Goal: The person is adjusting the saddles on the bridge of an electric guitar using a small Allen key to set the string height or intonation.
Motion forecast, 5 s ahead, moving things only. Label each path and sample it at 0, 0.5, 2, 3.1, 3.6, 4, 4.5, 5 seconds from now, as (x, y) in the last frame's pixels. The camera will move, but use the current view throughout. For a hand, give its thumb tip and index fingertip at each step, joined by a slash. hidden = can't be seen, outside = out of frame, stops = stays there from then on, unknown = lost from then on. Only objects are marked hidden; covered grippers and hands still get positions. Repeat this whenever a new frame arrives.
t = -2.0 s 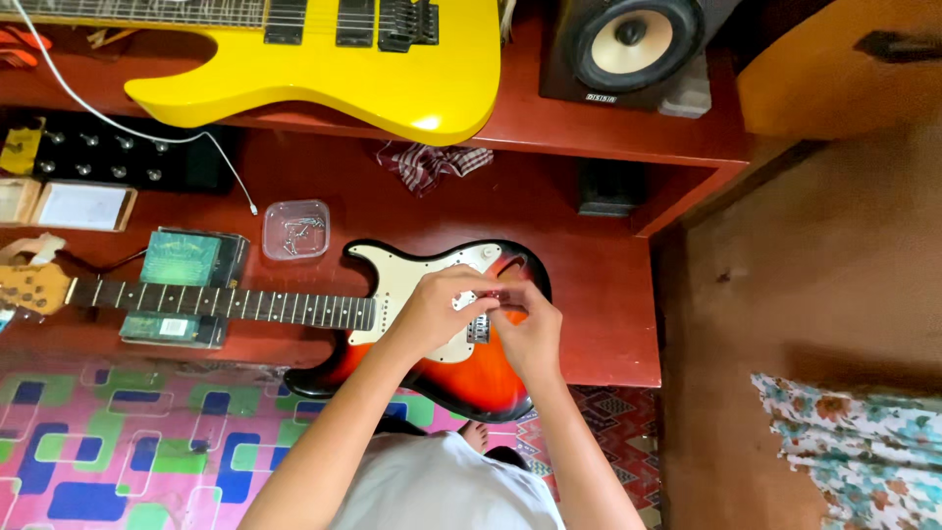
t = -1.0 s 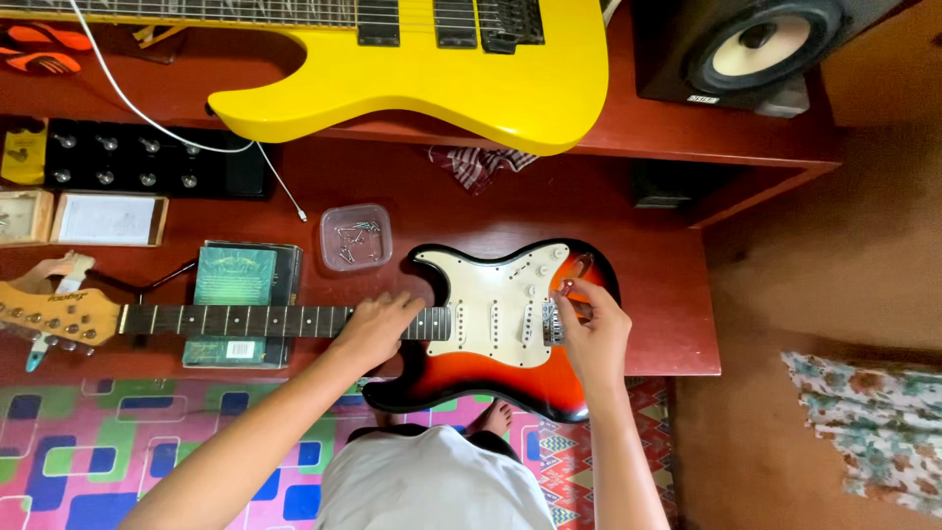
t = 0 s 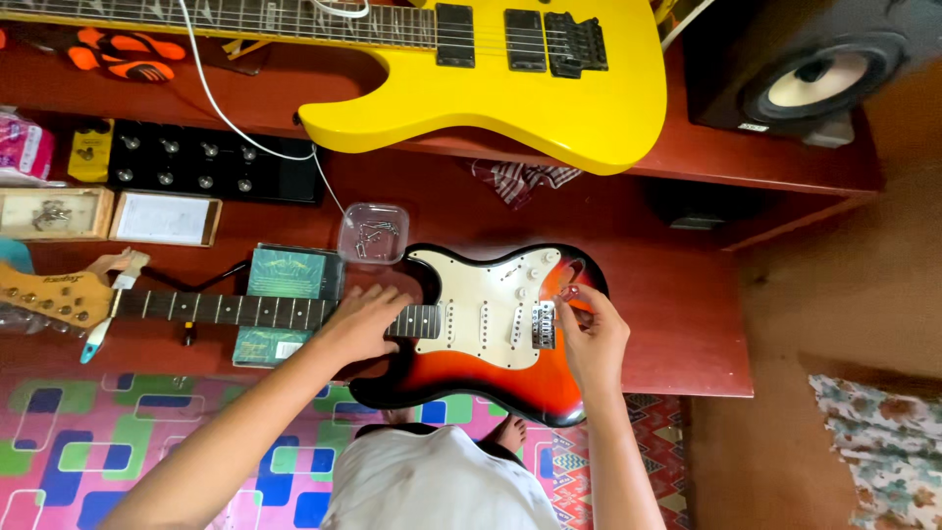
small red-handled screwdriver: (571, 291) (567, 291) (560, 305) (558, 293) (551, 290) (562, 291) (563, 297) (574, 302)
clear plastic tub of screws: (372, 234) (376, 215) (402, 214) (375, 231) stops
left hand: (399, 351)/(411, 301) (400, 291)/(385, 250) (568, 316)/(561, 301) (374, 267)/(375, 267) (506, 271)/(515, 247) (565, 291)/(578, 281) (578, 310)/(586, 288) (586, 309)/(593, 296)

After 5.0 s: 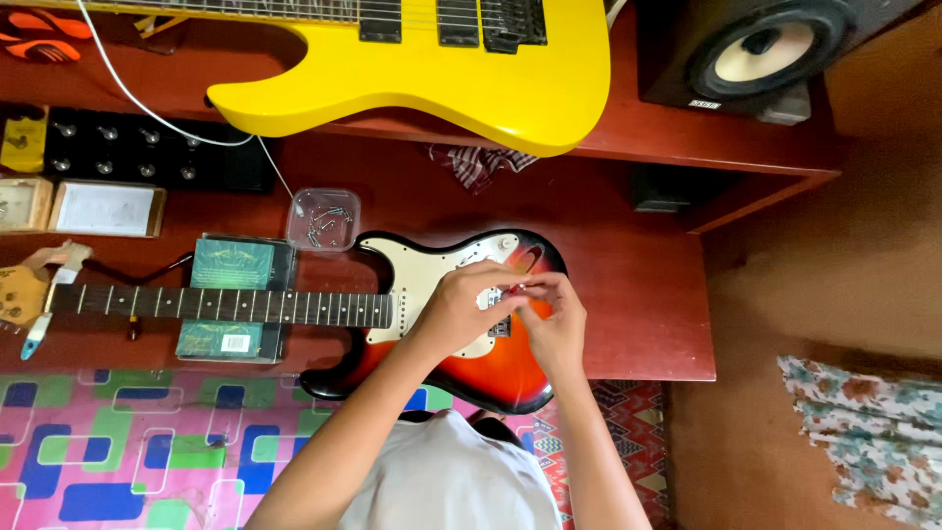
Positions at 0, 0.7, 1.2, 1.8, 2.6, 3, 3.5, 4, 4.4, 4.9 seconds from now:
left hand: (524, 297)/(531, 284) (522, 292)/(507, 281) (524, 296)/(513, 277) (529, 301)/(534, 284) (526, 304)/(528, 278) (529, 300)/(536, 287) (534, 295)/(539, 281) (521, 292)/(506, 279) (530, 297)/(518, 280) (529, 302)/(511, 286)
right hand: (515, 298)/(526, 279) (499, 303)/(506, 281) (503, 301)/(510, 286) (513, 306)/(519, 279) (515, 305)/(516, 279) (516, 302)/(514, 282) (523, 297)/(539, 268) (505, 305)/(509, 278) (513, 302)/(525, 267) (508, 304)/(516, 270)

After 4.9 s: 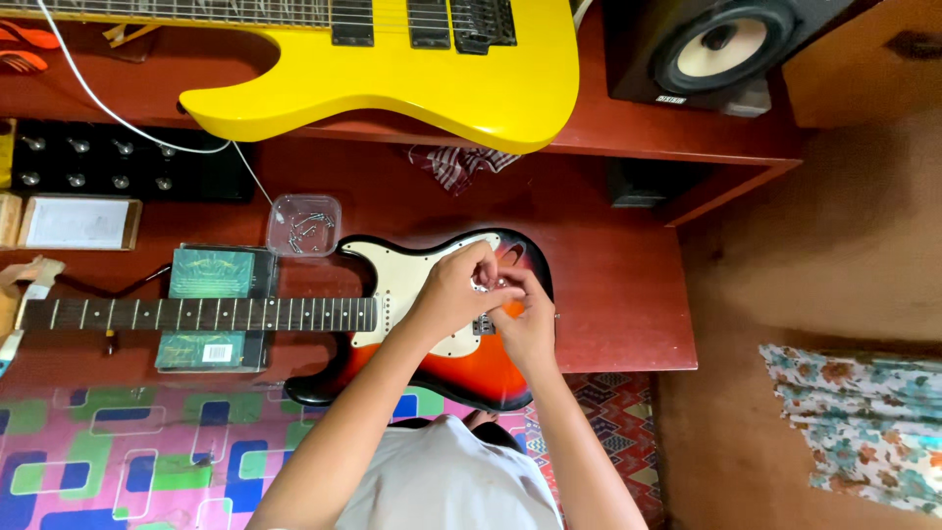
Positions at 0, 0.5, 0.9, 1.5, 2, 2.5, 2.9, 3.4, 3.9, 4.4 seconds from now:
small red-handled screwdriver: (497, 283) (506, 291) (527, 286) (491, 309) (489, 302) (489, 302) (495, 301) (490, 306) stops
left hand: (511, 297)/(493, 282) (492, 288)/(494, 281) (471, 315)/(476, 306) stops
right hand: (491, 300)/(497, 267) (484, 287)/(466, 282) (513, 295)/(484, 275) (480, 321)/(478, 311) (479, 311)/(484, 308) (484, 313)/(486, 310) (486, 312)/(485, 304) (475, 316)/(474, 307) (487, 317)/(487, 306) (482, 319)/(481, 305)

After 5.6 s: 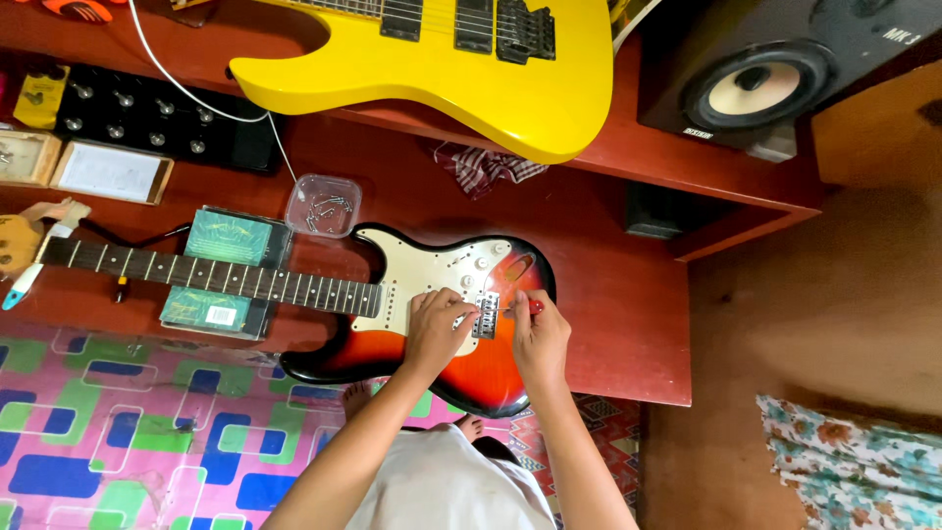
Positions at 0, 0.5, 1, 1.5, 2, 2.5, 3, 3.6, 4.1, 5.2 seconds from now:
small red-handled screwdriver: (530, 306) (531, 300) (521, 285) (498, 281) (507, 281) (509, 276) (506, 279) (505, 286) (493, 283) (209, 197)
left hand: (476, 316)/(476, 314) (477, 316)/(475, 314) (468, 302)/(477, 287) (512, 291)/(498, 280) (516, 291)/(512, 271) (517, 289)/(520, 276) (503, 287)/(517, 273) (515, 299)/(509, 280) (501, 294)/(508, 281) (223, 202)/(225, 189)
right hand: (523, 291)/(513, 307) (521, 285)/(513, 301) (514, 279)/(510, 286) (493, 300)/(497, 280) (502, 292)/(503, 276) (507, 295)/(516, 264) (503, 294)/(513, 275) (501, 301)/(502, 285) (475, 319)/(488, 314) (324, 218)/(333, 213)

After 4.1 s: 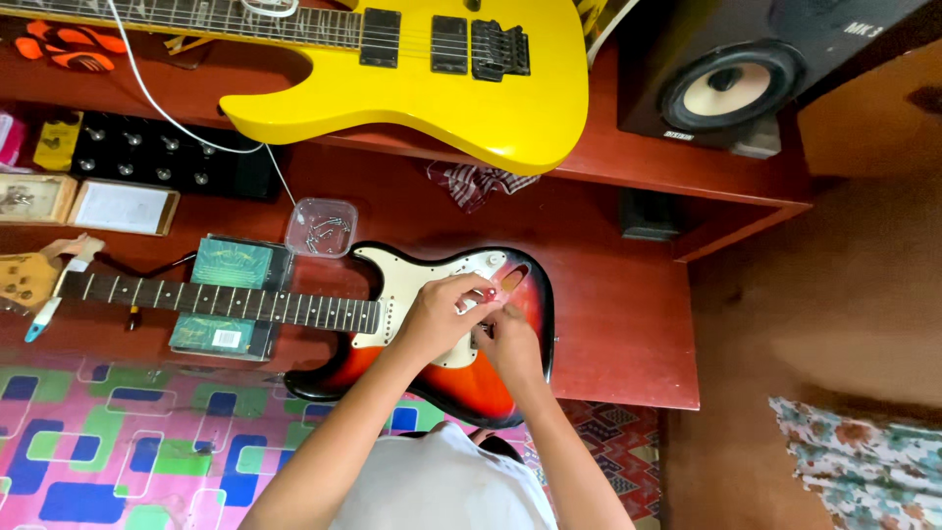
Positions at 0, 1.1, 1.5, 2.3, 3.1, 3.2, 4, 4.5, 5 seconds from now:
small red-handled screwdriver: (483, 294) (208, 225) (437, 273) (520, 317) (520, 317) (518, 315) (491, 294) (500, 292) (503, 303)
left hand: (492, 304)/(498, 292) (221, 230)/(223, 218) (429, 280)/(439, 247) (461, 312)/(466, 308) (462, 311)/(467, 308) (463, 310)/(467, 306) (506, 299)/(504, 287) (497, 300)/(496, 289) (421, 234)/(455, 258)
right hand: (473, 330)/(485, 325) (320, 239)/(329, 233) (433, 286)/(429, 283) (511, 302)/(490, 321) (508, 301)/(488, 321) (503, 299)/(489, 320) (492, 309)/(496, 297) (496, 311)/(503, 290) (481, 312)/(504, 309)

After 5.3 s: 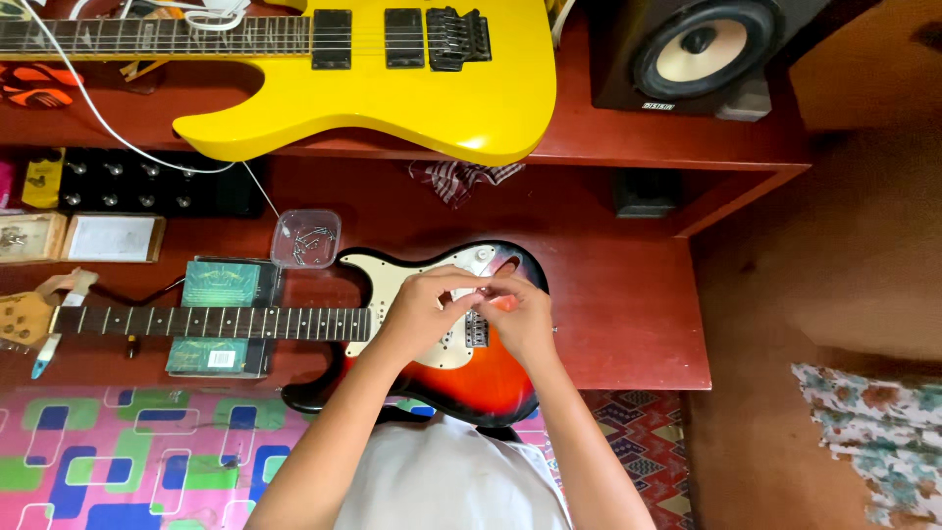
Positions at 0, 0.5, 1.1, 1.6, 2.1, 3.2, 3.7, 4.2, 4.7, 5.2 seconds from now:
left hand: (479, 298)/(491, 281) (472, 298)/(479, 278) (489, 301)/(476, 285) (492, 297)/(477, 278) (490, 297)/(488, 273) (489, 307)/(476, 293) (497, 303)/(487, 277) stops
right hand: (473, 306)/(475, 285) (469, 302)/(477, 273) (471, 311)/(475, 287) (478, 305)/(475, 283) (488, 304)/(493, 266) (470, 317)/(472, 299) (464, 302)/(477, 276) (474, 301)/(484, 269) (478, 299)/(490, 277) (485, 301)/(485, 283)

